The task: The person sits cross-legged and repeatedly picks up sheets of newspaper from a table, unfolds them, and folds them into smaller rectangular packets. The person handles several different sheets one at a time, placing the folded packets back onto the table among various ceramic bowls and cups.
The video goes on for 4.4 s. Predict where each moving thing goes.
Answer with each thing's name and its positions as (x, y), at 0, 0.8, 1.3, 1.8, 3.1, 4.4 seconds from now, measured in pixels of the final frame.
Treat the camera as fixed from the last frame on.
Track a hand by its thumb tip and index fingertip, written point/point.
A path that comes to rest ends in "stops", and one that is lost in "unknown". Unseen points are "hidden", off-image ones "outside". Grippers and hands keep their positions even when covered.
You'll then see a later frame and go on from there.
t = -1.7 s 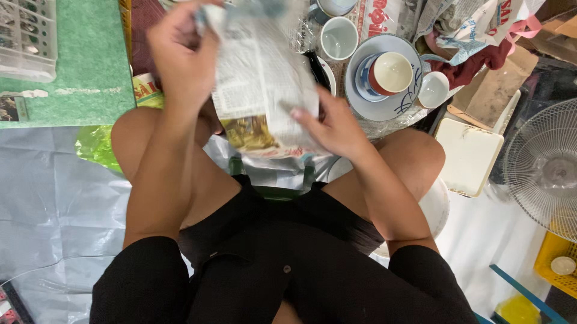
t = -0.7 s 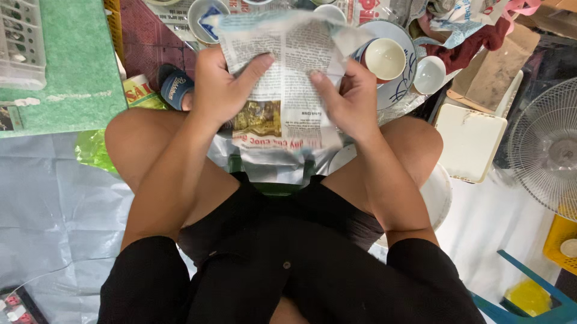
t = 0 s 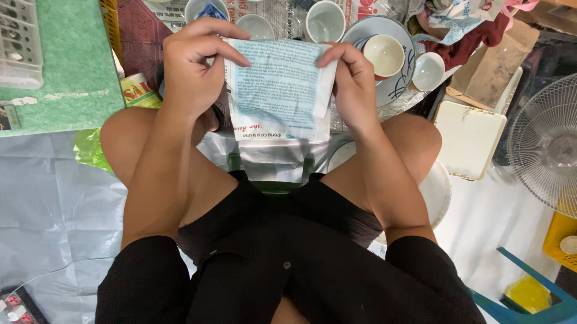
small newspaper sheet with light blue text panel: (278, 88) (281, 90) (300, 110) (302, 109) (322, 77) (302, 69)
left hand: (222, 51)/(243, 59) (263, 78)/(264, 53) (282, 85)/(278, 75) (293, 91)/(287, 86) (305, 80)/(304, 72) (281, 72)/(282, 56)
right hand: (333, 61)/(325, 64) (308, 84)/(329, 49) (324, 90)/(325, 85) (335, 74)/(329, 73) (359, 64)/(363, 54) (333, 80)/(335, 69)

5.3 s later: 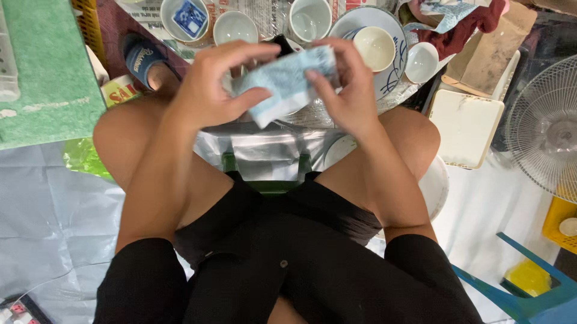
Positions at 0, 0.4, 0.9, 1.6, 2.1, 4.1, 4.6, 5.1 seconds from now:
small newspaper sheet with light blue text panel: (287, 83) (283, 105) (319, 97) (301, 116) (285, 88) hidden hidden hidden
left hand: (267, 94)/(274, 56) (278, 88)/(278, 80) (264, 75)/(269, 49) (292, 102)/(282, 83) (273, 76)/(274, 63) unknown
right hand: (308, 73)/(317, 43) (312, 68)/(309, 62) (356, 60)/(346, 58) (323, 77)/(317, 69) (298, 78)/(299, 65) (215, 157)/(208, 150) (207, 171)/(201, 166) (243, 157)/(237, 150)

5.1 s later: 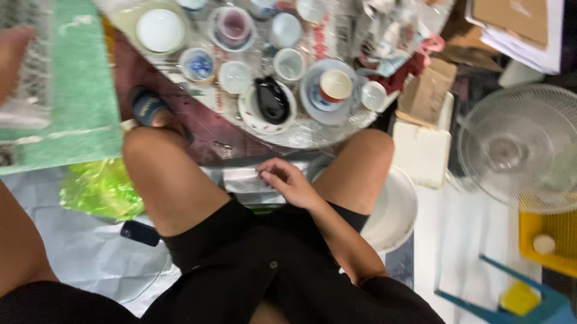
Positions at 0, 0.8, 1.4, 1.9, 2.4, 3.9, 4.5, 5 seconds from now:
large newspaper sheet with blue headline and photo: hidden hidden (388, 14) (387, 20) (402, 6) (270, 99) (263, 82) (277, 94)
right hand: (264, 175)/(259, 170) (394, 63)/(391, 56) (382, 30)/(400, 14) (395, 32)/(405, 26) (405, 26)/(416, 9) (285, 118)/(294, 99) (293, 121)/(297, 117) (288, 133)/(287, 114)

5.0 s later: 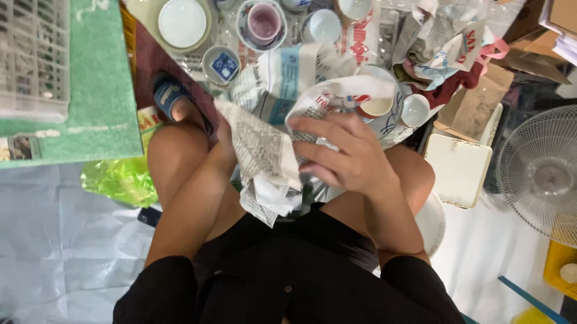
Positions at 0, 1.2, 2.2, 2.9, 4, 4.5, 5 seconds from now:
large newspaper sheet with blue headline and photo: (288, 121) (258, 86) (212, 114) (248, 95) (279, 121) (286, 113) (292, 107)
cream ceramic mug: hidden (300, 139) hidden (392, 42) (369, 48) stops
left hand: (228, 120)/(250, 92) (207, 99)/(207, 68) (201, 80)/(214, 55) (207, 82)/(219, 58) (207, 76)/(242, 65) (225, 83)/(225, 74) (215, 81)/(211, 73)
right hand: (299, 165)/(298, 143) (324, 121)/(333, 126) unknown

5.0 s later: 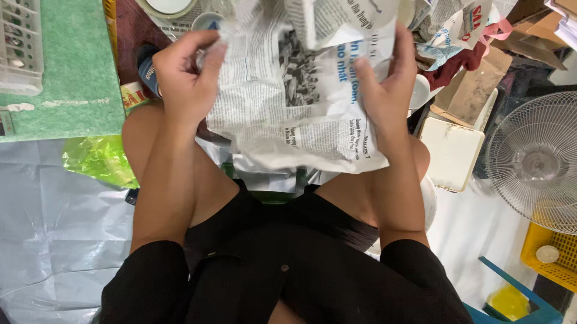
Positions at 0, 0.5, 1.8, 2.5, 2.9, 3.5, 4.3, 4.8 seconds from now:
large newspaper sheet with blue headline and photo: (299, 81) (254, 90) (215, 95) (183, 101) (185, 140) (189, 157) (195, 172) (199, 174)
left hand: (220, 48)/(216, 40) (170, 55)/(163, 44) (162, 178)/(162, 171) (146, 194)/(148, 189) (115, 145)/(119, 135) (100, 151)/(98, 150) (112, 179)/(122, 168) (165, 155)/(152, 146)
right hand: (364, 59)/(384, 31) (339, 55)/(346, 39) (280, 69)/(282, 60) (255, 98)/(255, 83) (245, 114)/(243, 102) (253, 104)/(250, 101) (247, 114)/(247, 117) (233, 136)/(255, 84)

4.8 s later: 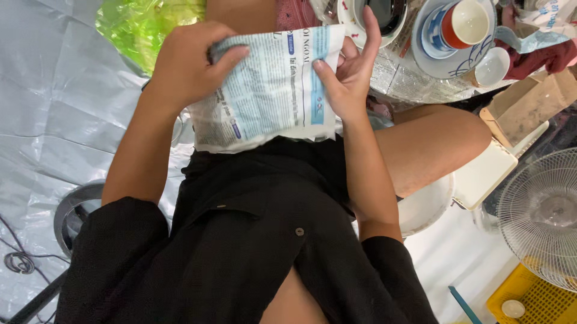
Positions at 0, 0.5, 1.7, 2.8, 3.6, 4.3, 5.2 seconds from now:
large newspaper sheet with blue headline and photo: (266, 88) (231, 72) (252, 116) (298, 88) (304, 67) (302, 65) (307, 85)
left hand: (244, 52)/(233, 39) (193, 44)/(172, 41) (238, 78)/(231, 61) (249, 85)/(248, 80) (247, 63)/(245, 54) (267, 98)/(265, 67) (270, 71)/(264, 58)
right hand: (315, 62)/(366, 12) (297, 73)/(296, 67) (301, 70)/(320, 32) (352, 75)/(377, 47) (340, 82)/(343, 62) (349, 92)/(349, 93) (341, 93)/(351, 77)

